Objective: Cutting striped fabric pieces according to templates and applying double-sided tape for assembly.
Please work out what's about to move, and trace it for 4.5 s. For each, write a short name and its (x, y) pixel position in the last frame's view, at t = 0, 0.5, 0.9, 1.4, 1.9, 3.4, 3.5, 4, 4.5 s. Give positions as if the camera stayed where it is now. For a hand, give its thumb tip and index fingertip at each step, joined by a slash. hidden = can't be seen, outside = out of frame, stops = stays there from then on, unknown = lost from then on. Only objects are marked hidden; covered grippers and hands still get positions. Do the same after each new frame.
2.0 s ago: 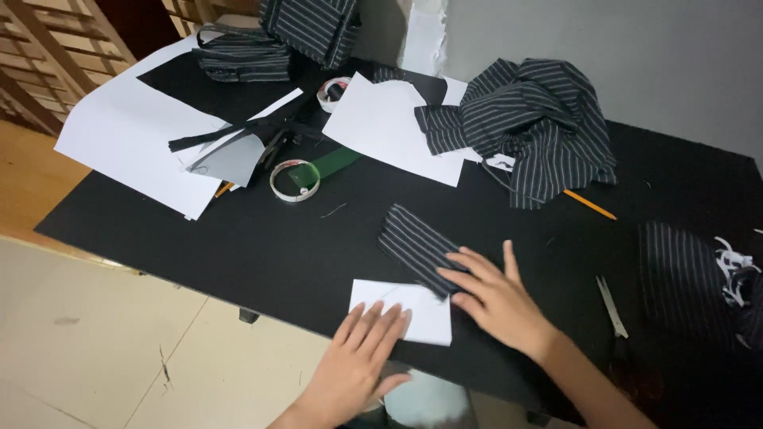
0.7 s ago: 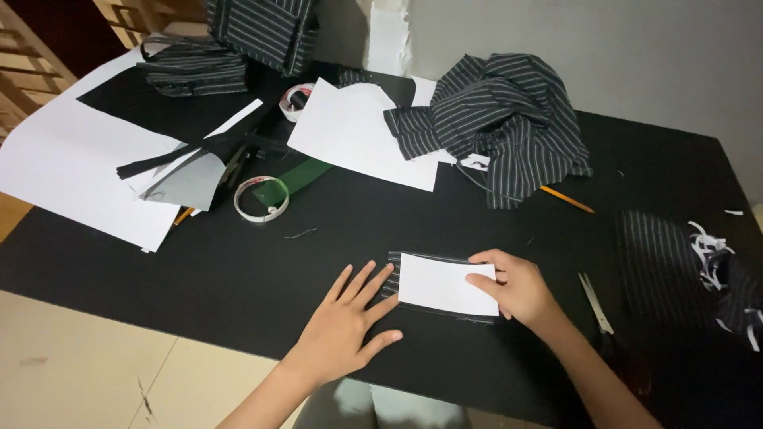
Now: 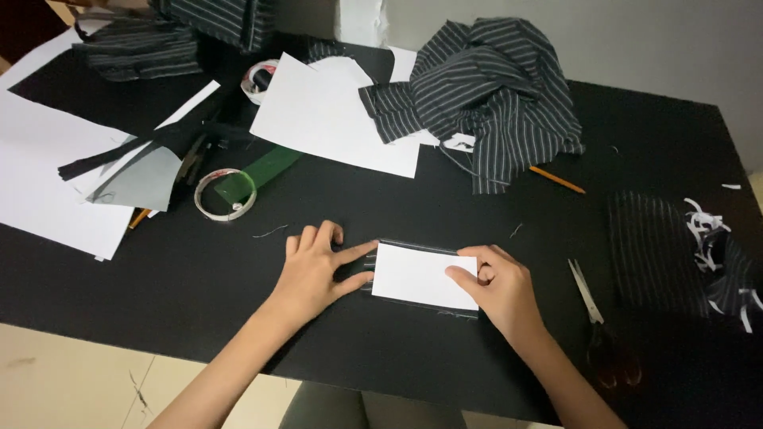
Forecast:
white rectangular paper template: (426, 276) (423, 274) (424, 274) (424, 274) (424, 274) (392, 220) (379, 222) (371, 214) (371, 214)
small striped fabric rectangle: (422, 279) (422, 279) (422, 279) (422, 279) (422, 279) (422, 279) (422, 279) (477, 259) (505, 198)
scissors with amber handles: (597, 322) (597, 322) (597, 322) (597, 322) (597, 322) (603, 267) (607, 269) (619, 266) (516, 246)
left hand: (368, 277)/(368, 248) (383, 281)/(389, 241) (409, 321)/(424, 281) (409, 325)/(427, 283) (409, 312)/(430, 272) (380, 200)/(379, 207) (370, 191)/(336, 163) (490, 214)/(483, 215) (536, 152)/(501, 171)
right hand: (455, 268)/(463, 256) (449, 268)/(466, 252) (441, 317)/(440, 297) (418, 388)/(425, 325) (606, 389)/(603, 363) (564, 261)/(554, 269) (562, 264)/(550, 275) (594, 266)/(557, 269) (495, 264)/(480, 262)

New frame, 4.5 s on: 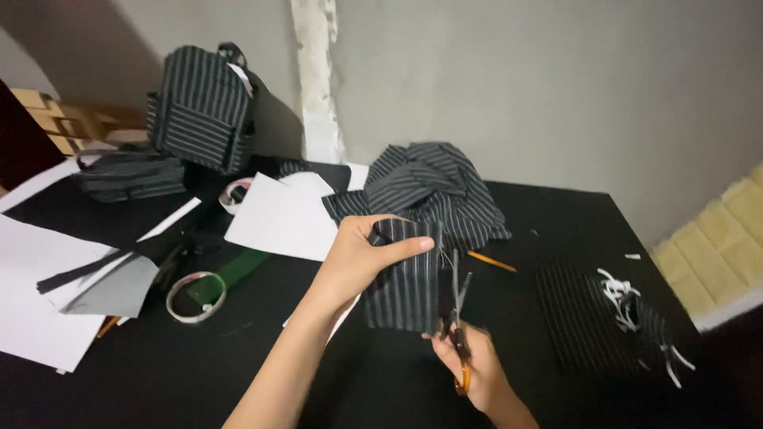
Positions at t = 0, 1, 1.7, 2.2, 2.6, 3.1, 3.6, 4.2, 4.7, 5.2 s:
small striped fabric rectangle: (403, 276) (389, 255) (392, 249) (393, 249) (399, 253) (402, 251) (402, 250) (399, 255) stops
scissors with amber handles: (457, 319) (421, 292) (421, 290) (425, 287) (429, 284) (429, 282) (429, 278) (435, 278) (432, 281) (428, 276)
left hand: (433, 243)/(411, 258) (413, 223)/(402, 234) (416, 223)/(404, 233) (416, 218)/(408, 231) (423, 230)/(422, 234) (423, 227)/(420, 236) (424, 227)/(420, 236) (422, 222)/(405, 233) (421, 227)/(422, 231) (418, 228)/(421, 230)
right hand: (436, 336)/(426, 336) (402, 302)/(418, 320) (403, 300)/(414, 319) (405, 299)/(412, 321) (409, 292)/(408, 311) (411, 288)/(408, 308) (410, 287)/(409, 312) (418, 298)/(430, 321) (411, 298)/(430, 321) (408, 291)/(422, 322)

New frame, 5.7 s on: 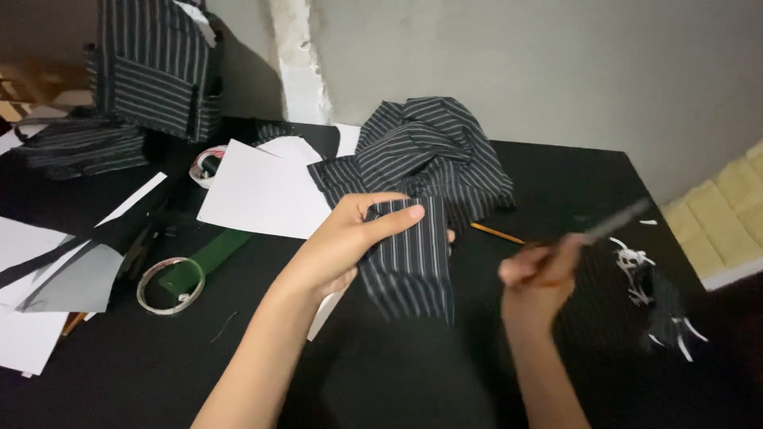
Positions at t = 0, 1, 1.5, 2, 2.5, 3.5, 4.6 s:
small striped fabric rectangle: (409, 260) (393, 357) (393, 357) (393, 357) (390, 359) (422, 338) (417, 339)
scissors with amber handles: (581, 242) (541, 354) (616, 381) (539, 348) (533, 341) stops
thin roll of double-sided tape: (170, 286) (170, 286) (170, 286) (170, 286) (170, 286) (25, 190) hidden
black thread spool with needle: (176, 290) (176, 290) (176, 290) (176, 290) (176, 290) (137, 346) (141, 342)
left hand: (423, 212)/(439, 227) (545, 347)/(547, 341) (336, 277)/(355, 271) (270, 369)/(268, 324) (136, 375)/(106, 337) outside outside
right hand: (571, 235)/(547, 261) (543, 402)/(579, 388) outside/(634, 406) (557, 386)/(564, 366) (397, 418)/(386, 378) (419, 396)/(422, 356) (426, 391)/(428, 351)

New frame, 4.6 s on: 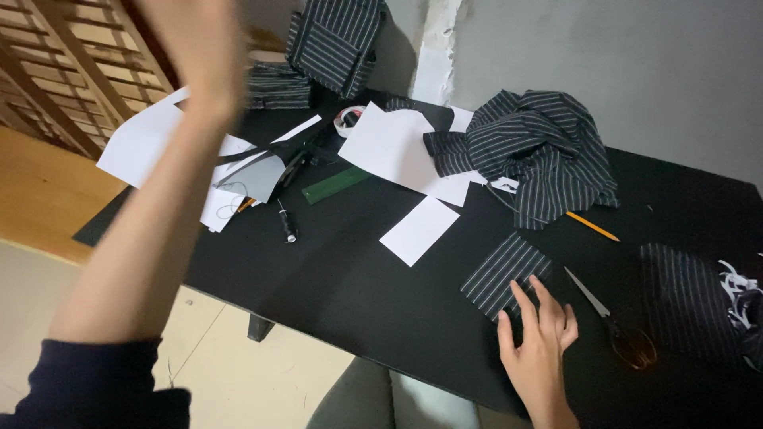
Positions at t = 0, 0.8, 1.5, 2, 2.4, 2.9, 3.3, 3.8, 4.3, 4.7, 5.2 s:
scissors with amber handles: (608, 317) (608, 317) (608, 317) (608, 317) (608, 317) (608, 317) (608, 317) (612, 326) (630, 327) (519, 282) (517, 284)
thin roll of double-sided tape: hidden (491, 223) (515, 223) (478, 199) (473, 199) (469, 204) (472, 231) (461, 210) (475, 217) (483, 230) (483, 232)
left hand: (300, 34)/(303, 25) (480, 208)/(483, 221) (510, 230)/(517, 221) (498, 221)/(498, 216) (495, 224)/(495, 203) (491, 215)/(498, 203) (492, 237)/(506, 232) (478, 203)/(487, 196) (485, 214)/(496, 208) (497, 231)/(506, 234) (497, 234)/(507, 239)
right hand: (502, 318)/(511, 285) (513, 227)/(513, 221) (508, 240)/(502, 232) (505, 223)/(509, 204) (508, 225)/(512, 218) (529, 221)/(530, 219) (559, 217)/(569, 206) (628, 355)/(635, 350) (634, 336)/(583, 347) (491, 304)/(518, 315) (509, 306)/(498, 315)

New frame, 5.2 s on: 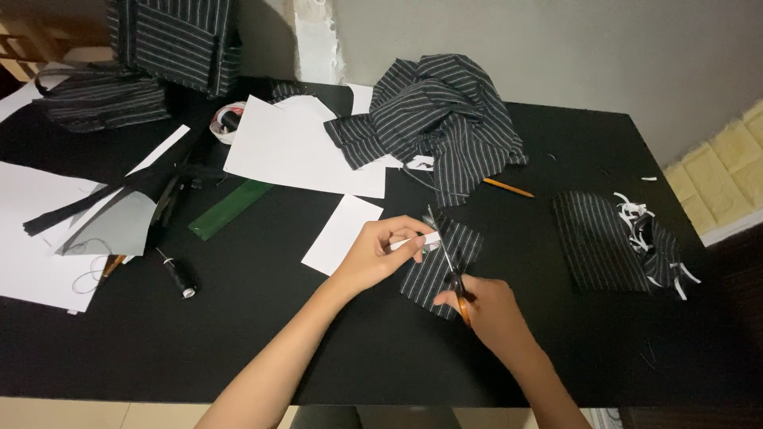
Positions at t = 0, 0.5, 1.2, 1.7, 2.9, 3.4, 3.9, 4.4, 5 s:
scissors with amber handles: (453, 271) (479, 250) (445, 266) (442, 269) (406, 230) (406, 233) (404, 231) (408, 223) (420, 212)
thin roll of double-sided tape: (409, 238) (396, 207) (391, 217) stops
short white tape strip: (463, 218) (465, 216) (422, 242) (418, 244) (374, 180) (382, 186) (382, 186) (356, 173) (344, 169)
left hand: (424, 239)/(435, 240) (402, 232)/(414, 216) (413, 236)/(416, 231) (414, 247)/(415, 242) (374, 190)/(344, 152) (382, 196)/(358, 161) (382, 197)/(356, 164) (357, 185)/(337, 158) (375, 191)/(319, 157)
right hand: (450, 297)/(442, 309) (488, 280)/(511, 244) (469, 281)/(475, 249) (471, 288)/(468, 251) (389, 244)/(397, 266) (392, 253)/(405, 271) (389, 250)/(400, 268) (390, 251)/(411, 266) (437, 241)/(445, 221)

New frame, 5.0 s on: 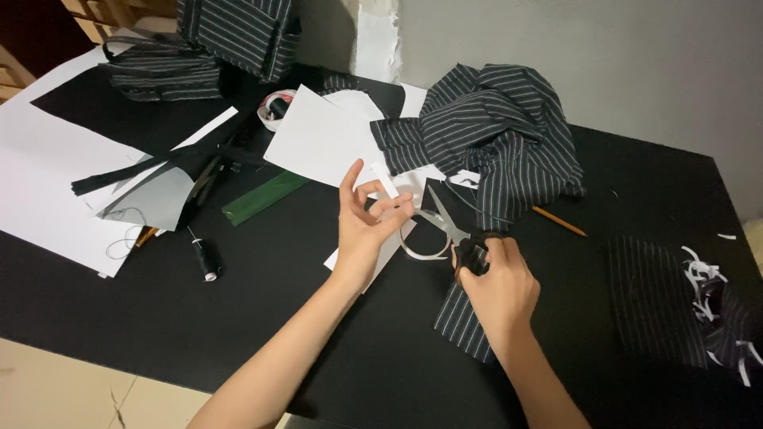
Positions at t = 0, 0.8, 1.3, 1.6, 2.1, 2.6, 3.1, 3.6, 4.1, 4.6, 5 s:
scissors with amber handles: (458, 236) (459, 234) (450, 239) (483, 240) (513, 243) (552, 247) (505, 249) (515, 251) (504, 253) (527, 247) (501, 249)
short white tape strip: (385, 180) (344, 168) (411, 209) (398, 182) (457, 250) (435, 221) (450, 240) (449, 241) (448, 240) (446, 240) (443, 228)
left hand: (414, 210)/(361, 163) (376, 191)/(312, 157) (394, 199)/(322, 156) (387, 193)/(377, 162) (451, 264)/(450, 213) (429, 233)/(423, 191) (445, 255)/(442, 207) (443, 257)/(442, 212) (443, 254)/(442, 214) (441, 254)/(441, 214) (438, 244)/(431, 204)
right hand: (471, 270)/(484, 250) (473, 266)/(493, 240) (465, 273)/(484, 239) (458, 249)/(466, 240) (463, 250)/(463, 247) (501, 239)/(501, 253) (454, 257)/(456, 248) (461, 251)/(463, 249) (453, 256)/(458, 247) (481, 246)/(484, 252) (451, 257)/(455, 246)

